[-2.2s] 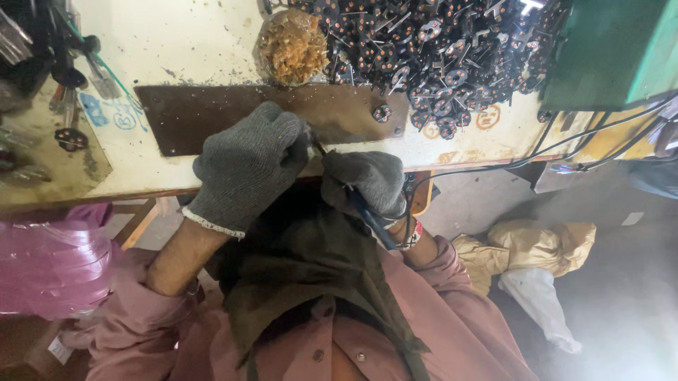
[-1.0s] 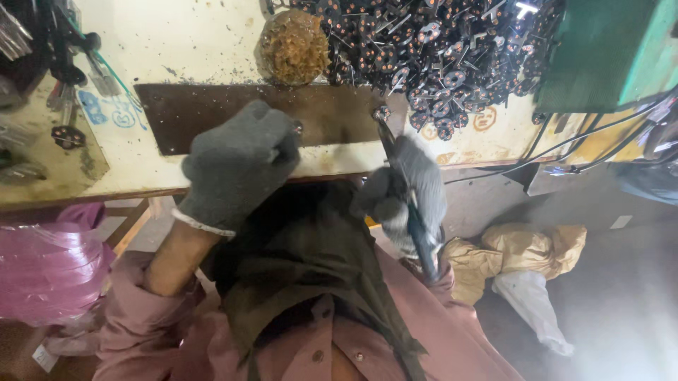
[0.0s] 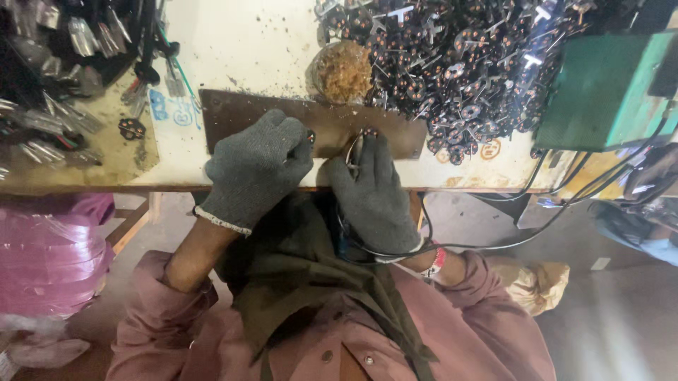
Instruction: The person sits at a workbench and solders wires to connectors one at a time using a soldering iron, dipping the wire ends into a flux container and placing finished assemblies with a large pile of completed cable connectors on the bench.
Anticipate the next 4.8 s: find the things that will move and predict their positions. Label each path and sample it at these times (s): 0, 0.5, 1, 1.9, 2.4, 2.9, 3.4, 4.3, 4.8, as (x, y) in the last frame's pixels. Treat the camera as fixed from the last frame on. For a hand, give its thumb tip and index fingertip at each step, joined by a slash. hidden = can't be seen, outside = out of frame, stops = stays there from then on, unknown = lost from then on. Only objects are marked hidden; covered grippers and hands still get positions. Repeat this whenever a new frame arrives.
soldering iron with blue handle: (345, 196) (397, 197) (404, 133) (377, 164) (365, 178) (411, 172) (404, 175) (412, 173) (383, 189)
black cable with colored wires and round connector: (309, 138) (334, 150) (333, 150) (335, 148) (336, 147) (455, 19) hidden hidden hidden
black cable with red, green and white wires: hidden hidden hidden hidden hidden hidden hidden (341, 158) (322, 177)
left hand: (304, 135)/(295, 145) (326, 151)/(320, 154) (326, 158)/(324, 154) (343, 142)/(336, 131) (329, 164)/(323, 158) (375, 110)/(377, 98) (164, 36)/(138, 14) (336, 172)/(331, 167) (311, 186)/(310, 177)
right hand: (354, 160)/(345, 142) (371, 182)/(378, 171) (370, 105)/(393, 85) (400, 144)/(409, 133) (355, 160)/(364, 146) (388, 155)/(411, 144) (389, 145)/(400, 129) (417, 156)/(403, 148) (340, 186)/(371, 156)

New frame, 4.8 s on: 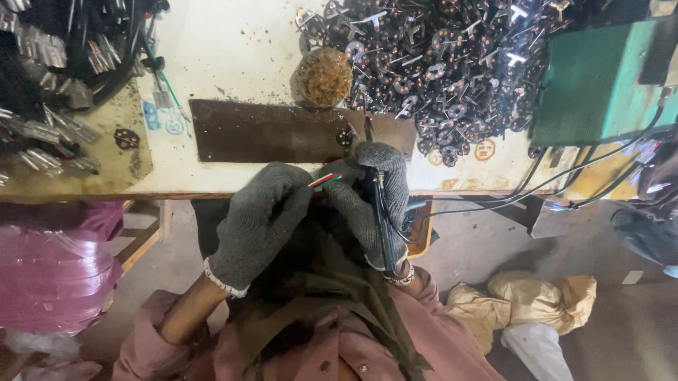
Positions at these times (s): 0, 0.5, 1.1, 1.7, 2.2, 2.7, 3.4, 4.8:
soldering iron with blue handle: (379, 196) (379, 192) (374, 196) (390, 196) (377, 196) (383, 211) (374, 210) (366, 211)
round black connector: (346, 137) (346, 137) (346, 137) (346, 137) (346, 137) (346, 137) (346, 137) (327, 141)
black cable with red, green and white wires: (316, 184) (299, 174) (306, 186) (321, 187) (261, 134) (298, 157) (283, 158) (310, 166)
left hand: (302, 192)/(301, 183) (291, 178)/(291, 173) (301, 199)/(302, 182) (320, 192)/(317, 185) (288, 128)/(276, 126) (312, 161)/(308, 151) (298, 158)/(296, 150) (321, 159)/(317, 151)
right hand: (336, 194)/(365, 163) (327, 182)/(336, 170) (336, 195)/(343, 168) (343, 189)/(347, 180) (339, 168)/(364, 139) (364, 178)/(358, 162) (354, 189)/(356, 183) (344, 194)/(350, 180)

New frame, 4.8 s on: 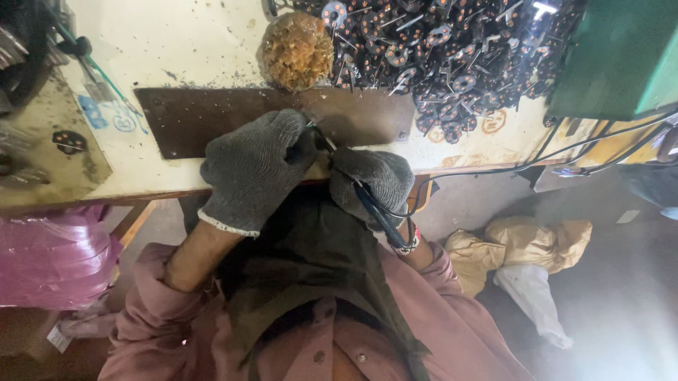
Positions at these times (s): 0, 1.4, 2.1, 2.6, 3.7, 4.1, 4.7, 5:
soldering iron with blue handle: (360, 190) (397, 172) (329, 184) (364, 175) (383, 177) (403, 180) (352, 171) (353, 170)
round black connector: (310, 125) (307, 126) (300, 129) (298, 136) (309, 148) (217, 44) (305, 145) (317, 149)
black cable with red, green and white wires: (296, 146) (290, 147) (285, 146) (284, 154) (314, 156) (246, 79) (307, 164) (306, 156)
left hand: (307, 137)/(302, 128) (302, 143)/(292, 139) (304, 146)/(286, 140) (294, 159)/(281, 144) (305, 167)/(307, 163) (257, 94)/(249, 95) (296, 172)/(297, 160) (297, 161)/(301, 146)
right hand: (336, 172)/(341, 158) (381, 169)/(375, 146) (311, 174)/(308, 158) (313, 166)/(312, 153) (323, 168)/(331, 156) (357, 154)/(366, 144) (318, 163)/(325, 138) (315, 158)/(332, 134)

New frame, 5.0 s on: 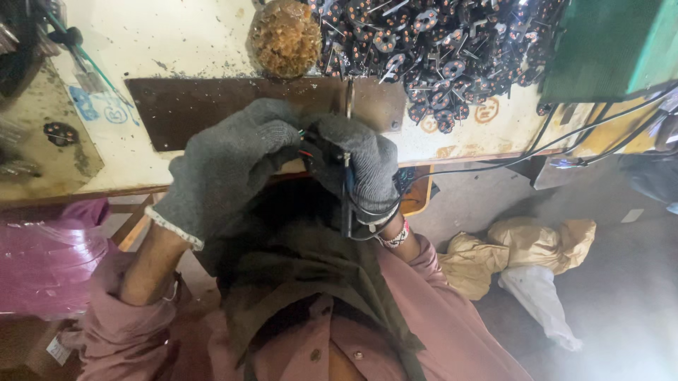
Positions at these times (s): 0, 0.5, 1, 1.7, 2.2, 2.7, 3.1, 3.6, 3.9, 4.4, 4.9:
soldering iron with blue handle: (347, 164) (347, 163) (348, 159) (344, 196) (351, 192) (348, 193) (351, 191) (372, 174) (381, 121) (392, 149) (397, 151)
round black connector: (306, 134) (301, 132) (296, 130) (297, 132) (297, 129) (298, 127) (298, 132) (271, 129) (283, 123) (288, 117) (296, 131)
black cable with red, green and white wires: (299, 149) (296, 136) (292, 132) (294, 137) (294, 134) (284, 134) (276, 134) (266, 134) hidden hidden hidden
left hand: (289, 152)/(293, 137) (289, 141)/(283, 131) (286, 130)/(282, 126) (292, 147)/(288, 136) (295, 139)/(287, 133) (297, 144)/(290, 134) (301, 153)/(290, 136) (263, 135)/(257, 138) (285, 136)/(276, 130) (286, 131)/(277, 123) (290, 139)/(285, 134)
right hand: (310, 154)/(325, 128) (304, 151)/(305, 120) (306, 150)/(327, 120) (322, 193)/(328, 171) (325, 175)/(330, 163) (325, 167)/(331, 163) (312, 159)/(311, 141) (336, 150)/(337, 138) (351, 78)/(363, 60) (359, 122)/(367, 96) (362, 120)/(378, 113)

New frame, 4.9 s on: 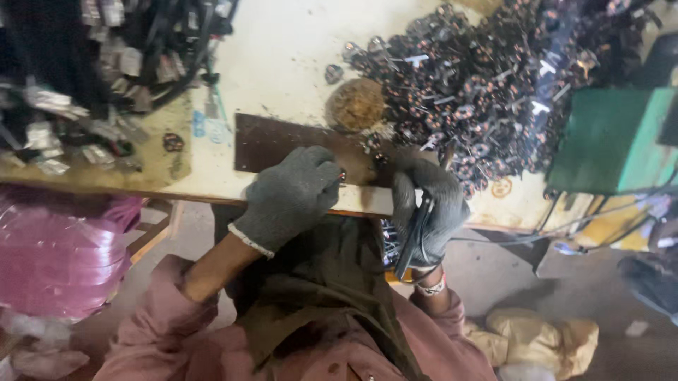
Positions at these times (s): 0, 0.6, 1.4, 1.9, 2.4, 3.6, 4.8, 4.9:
soldering iron with blue handle: (426, 206) (385, 213) (404, 210) (374, 227) (370, 231) (394, 219) (397, 224) (400, 225)
black cable with red, green and white wires: hidden hidden hidden (188, 227) (272, 208) (327, 199) (331, 213) (333, 210)
left hand: (335, 182)/(333, 176) (309, 202)/(308, 177) (172, 63)/(149, 34) (61, 154)/(111, 165) (208, 139)/(242, 131) (319, 210)/(322, 197) (326, 219)/(328, 204) (327, 220)/(329, 208)
right hand: (400, 176)/(414, 173) (363, 191)/(387, 186) (381, 187)/(385, 164) (347, 209)/(353, 198) (333, 215)/(339, 195) (344, 210)/(364, 195) (352, 208)/(370, 186) (348, 210)/(382, 190)

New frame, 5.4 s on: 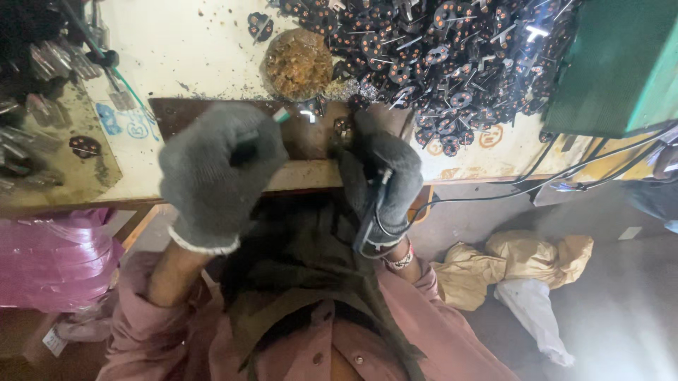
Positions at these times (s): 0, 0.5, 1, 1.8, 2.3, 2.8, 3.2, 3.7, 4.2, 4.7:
soldering iron with blue handle: (381, 188) (365, 180) (367, 203) (354, 211) (356, 206) (357, 207) (356, 207) (355, 200) (357, 206) (349, 208)
round black connector: (343, 127) (326, 139) (311, 143) (313, 142) (311, 139) (313, 142) (313, 142) (312, 137) stops
black cable with red, green and white wires: (260, 132) (272, 151) (288, 155) (290, 159) stops
left hand: (283, 125)/(275, 123) (276, 154)/(276, 143) (299, 156)/(294, 147) (311, 166)/(307, 151) (307, 152)/(302, 146) (307, 161)/(300, 156) (309, 162)/(302, 153) (308, 152)/(300, 147) (305, 150)/(295, 152) (307, 153)/(302, 146)
right hand: (347, 147)/(379, 134) (359, 144)/(354, 129) (349, 191)/(351, 174) (329, 203)/(338, 188) (336, 182)/(339, 177) (331, 194)/(336, 182) (331, 193)/(337, 182) (332, 191)/(337, 177) (334, 190)/(338, 179) (330, 198)/(333, 182)

